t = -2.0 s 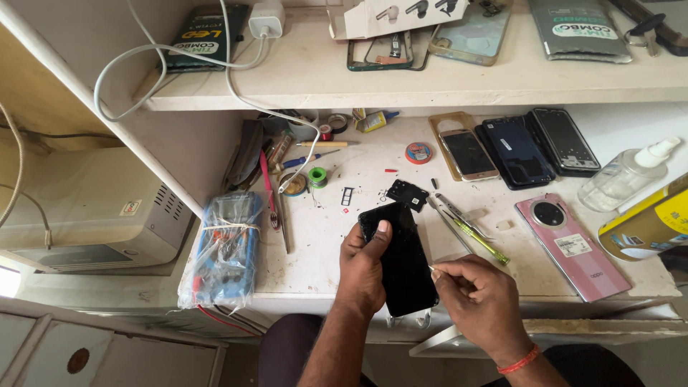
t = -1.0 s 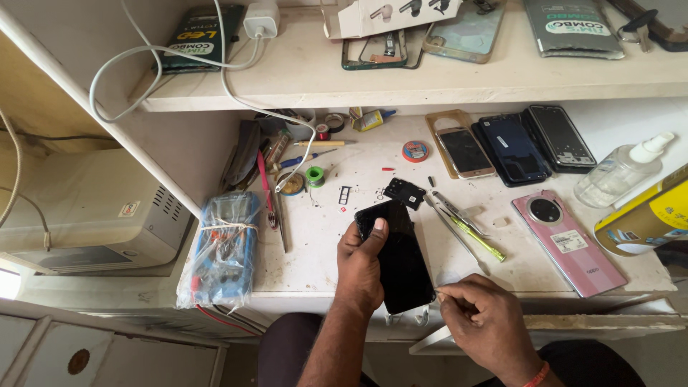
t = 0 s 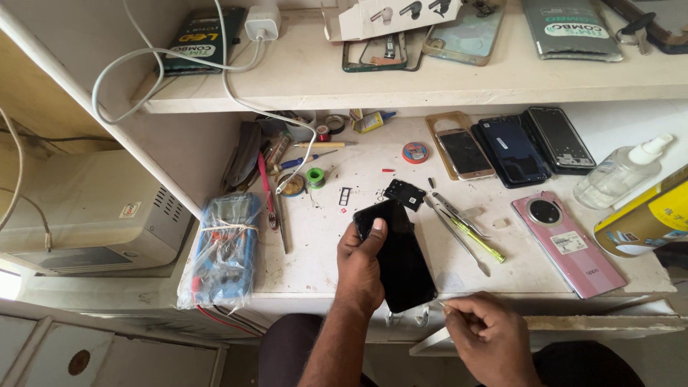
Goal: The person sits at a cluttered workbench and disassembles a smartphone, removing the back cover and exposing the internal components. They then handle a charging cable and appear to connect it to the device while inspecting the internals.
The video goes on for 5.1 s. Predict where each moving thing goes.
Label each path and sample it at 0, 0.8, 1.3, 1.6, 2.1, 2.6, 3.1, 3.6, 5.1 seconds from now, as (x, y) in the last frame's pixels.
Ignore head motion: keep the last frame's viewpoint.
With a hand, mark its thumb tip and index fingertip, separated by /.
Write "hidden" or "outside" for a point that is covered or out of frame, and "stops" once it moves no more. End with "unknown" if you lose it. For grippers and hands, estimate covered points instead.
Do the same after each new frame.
black smartphone with cracked screen: (397, 256) (400, 259) (399, 258) (399, 258) (400, 259) (400, 259) (400, 261) (399, 262) (412, 263)
small thin metal pry blade: (442, 304) (418, 228) (417, 227) (419, 235) (420, 237) (418, 239) (414, 242) (414, 244) (421, 244)
left hand: (382, 221)/(388, 217) (386, 224)/(393, 218) (386, 223)/(394, 219) (386, 224)/(393, 220) (385, 222)/(391, 218) (385, 223)/(382, 211) (385, 224)/(371, 203) (385, 224)/(372, 201) (394, 228)/(383, 204)
right hand: (449, 313)/(445, 308) (424, 235)/(423, 225) (424, 235)/(422, 223) (427, 242)/(423, 232) (427, 243)/(422, 238) (429, 244)/(422, 240) (425, 246)/(418, 242) (424, 248)/(416, 244) (429, 251)/(423, 243)

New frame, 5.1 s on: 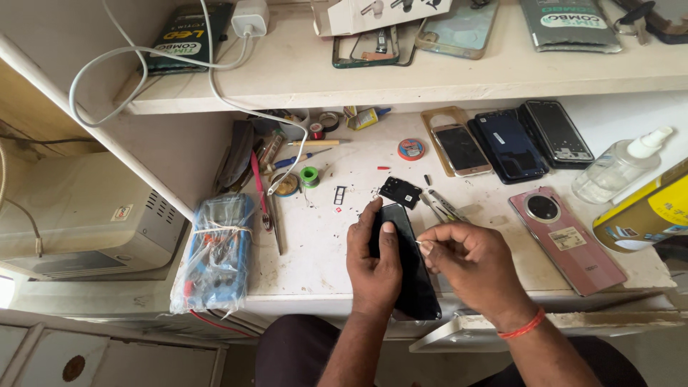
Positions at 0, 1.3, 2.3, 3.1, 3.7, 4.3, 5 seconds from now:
black smartphone with cracked screen: (409, 261) (404, 259) (395, 257) (393, 223) (389, 232) (392, 237) (389, 256)
small thin metal pry blade: (417, 242) (413, 239) hidden (412, 210) (405, 222) (396, 235) (385, 259)
left hand: (389, 227)/(378, 202) (407, 254)/(377, 202) (388, 240)/(364, 208) (378, 211)/(362, 185) (387, 230)/(358, 200) (380, 242)/(352, 201) (377, 264)/(354, 216)
right hand: (426, 249)/(420, 241) (424, 242)/(418, 239) (412, 239)/(409, 232) (413, 218)/(421, 208) (411, 232)/(414, 226) (404, 244)/(410, 240) (390, 269)/(401, 266)

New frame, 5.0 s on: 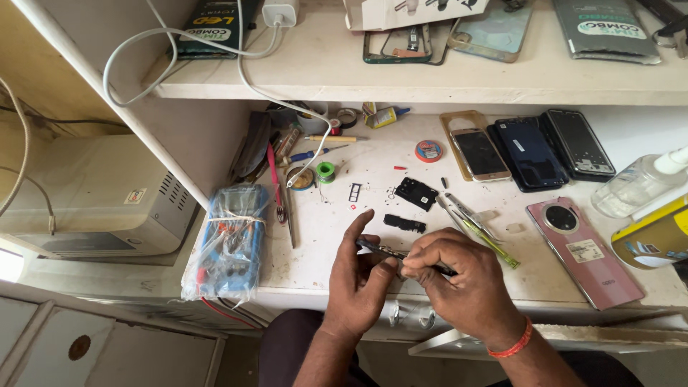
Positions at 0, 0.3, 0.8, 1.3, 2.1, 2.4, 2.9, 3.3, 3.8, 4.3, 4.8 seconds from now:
small thin metal pry blade: (399, 259) (401, 259) (398, 260) (395, 263) (444, 267) (470, 273) (490, 271) (458, 262) (415, 256) (429, 257) (430, 258)
left hand: (390, 264)/(368, 215) (388, 268)/(373, 218) (386, 266)/(375, 224) (381, 264)/(372, 235) (376, 249)/(367, 231) (376, 247)/(367, 231) (376, 244)/(367, 231) (377, 243)/(366, 230) (377, 248)/(366, 230) (379, 243)/(364, 227) (380, 242)/(362, 226)
right hand: (404, 269)/(415, 267) (405, 271)/(416, 268) (403, 273)/(415, 268) (407, 274)/(413, 270) (444, 274)/(453, 272) (473, 279)/(481, 275) (496, 284)/(502, 275) (467, 275)/(470, 260) (423, 261)/(424, 252) (438, 264)/(436, 252) (439, 267)/(437, 255)

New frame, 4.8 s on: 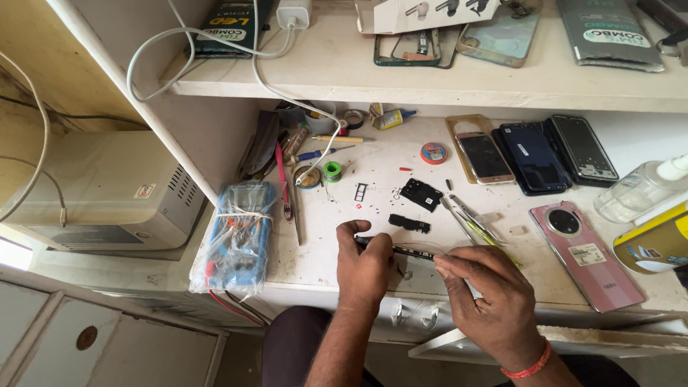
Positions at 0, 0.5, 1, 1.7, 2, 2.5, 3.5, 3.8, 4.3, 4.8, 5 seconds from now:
small thin metal pry blade: (434, 258) (438, 257) (439, 259) (441, 261) (439, 261) (442, 262) (424, 257) (413, 255) (408, 255) (407, 258) (419, 259)
left hand: (384, 242)/(366, 226) (383, 242)/(366, 226) (384, 240)/(366, 226) (383, 242)/(366, 226) (383, 242)/(366, 226) (384, 243)/(367, 226) (387, 245)/(371, 226) (393, 248)/(371, 226) (395, 252)/(368, 225) (385, 244)/(364, 228) (382, 244)/(365, 228)
right hand: (443, 267)/(441, 255) (445, 264)/(445, 254) (447, 272)/(445, 261) (448, 270)/(447, 261) (448, 269)/(447, 261) (450, 269)/(449, 262) (433, 261)/(431, 255) (423, 258)/(422, 253) (418, 258)/(418, 255) (418, 261)/(417, 257) (430, 262)/(428, 259)

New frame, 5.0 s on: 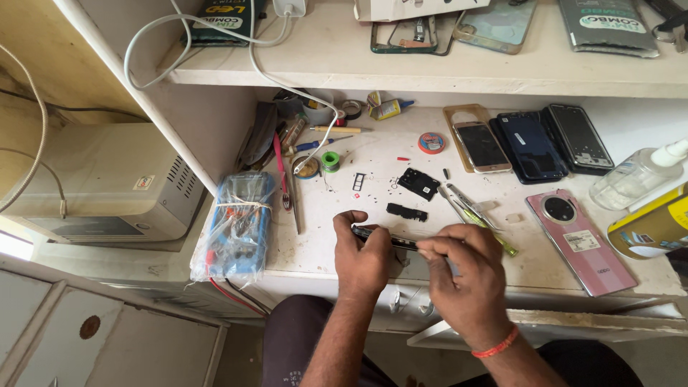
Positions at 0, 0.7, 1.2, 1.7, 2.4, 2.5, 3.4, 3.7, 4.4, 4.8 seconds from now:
black smartphone with cracked screen: (403, 243) (409, 243) (409, 243) (410, 230) (422, 224) (421, 224) (424, 215) (430, 208) (438, 215) (447, 222)
small thin metal pry blade: (416, 247) (470, 261) hidden hidden hidden hidden hidden hidden hidden hidden
left hand: (380, 233)/(363, 218) (380, 232)/(360, 217) (380, 233)/(359, 217) (409, 232)/(369, 188) (430, 240)/(415, 172) (431, 238)/(413, 168) (421, 228)/(414, 163) (428, 224)/(421, 162) (441, 227)/(435, 174) (453, 234)/(450, 195)
right hand: (427, 250)/(425, 247) (485, 267)/(480, 255) (529, 251)/(518, 244) (497, 251)/(487, 237) (465, 247)/(453, 227) (449, 255)/(445, 233) (436, 247)/(438, 235) (437, 247)/(444, 236) (444, 256)/(452, 242) (449, 252)/(460, 241)

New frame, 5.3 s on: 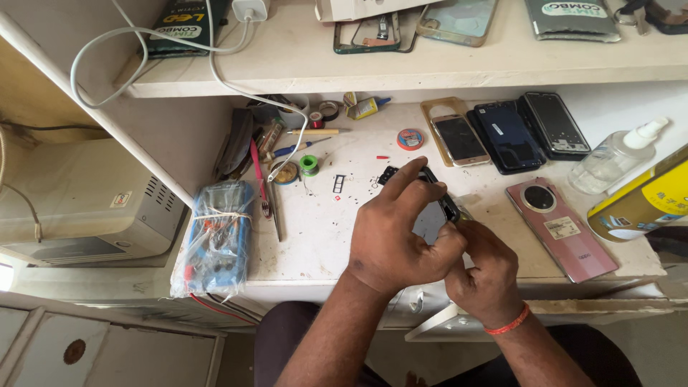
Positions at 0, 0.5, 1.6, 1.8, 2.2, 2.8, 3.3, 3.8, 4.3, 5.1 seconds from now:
black smartphone with cracked screen: (439, 215) (443, 210) (428, 216) (427, 214) (427, 206) (385, 244) (385, 233) (374, 224) (378, 219) (387, 220)
small thin metal pry blade: hidden hidden hidden hidden hidden hidden (413, 231) (363, 228) (370, 229) (401, 246)
left hand: (441, 227)/(438, 190) (449, 231)/(434, 191) (442, 254)/(400, 204) (444, 250)/(400, 202) (397, 201)/(396, 203) (318, 194)/(384, 186) (319, 200)/(376, 198) (327, 202)/(370, 185) (329, 200)/(373, 183) (333, 199)/(373, 183)
right hand: (451, 243)/(450, 228) (455, 232)/(458, 234) (441, 248)/(444, 231) (441, 245)/(443, 228) (453, 213)/(437, 213) (417, 227)/(408, 232) (422, 228)/(410, 225) (375, 230)/(375, 223) (378, 233)/(378, 224) (408, 250)/(405, 240)

